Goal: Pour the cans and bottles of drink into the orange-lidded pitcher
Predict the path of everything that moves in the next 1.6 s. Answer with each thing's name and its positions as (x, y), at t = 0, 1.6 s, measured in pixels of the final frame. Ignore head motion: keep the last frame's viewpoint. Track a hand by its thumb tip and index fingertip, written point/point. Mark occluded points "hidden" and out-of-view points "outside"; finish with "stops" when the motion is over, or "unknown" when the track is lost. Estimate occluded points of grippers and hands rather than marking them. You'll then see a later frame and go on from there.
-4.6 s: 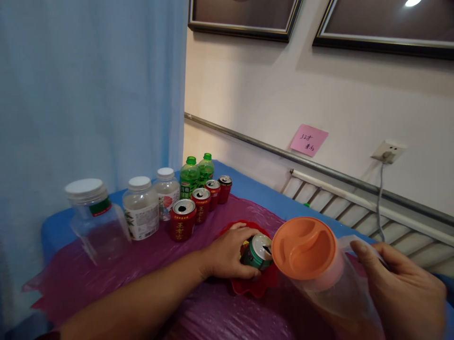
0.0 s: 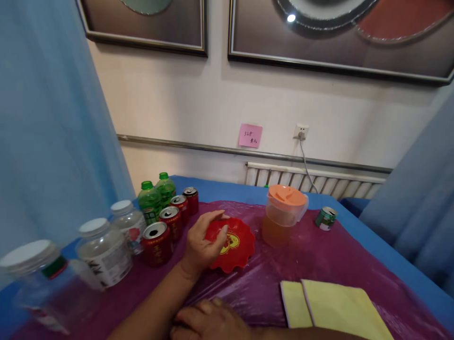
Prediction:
left hand: (224, 228)/(224, 214) (166, 242)/(144, 225)

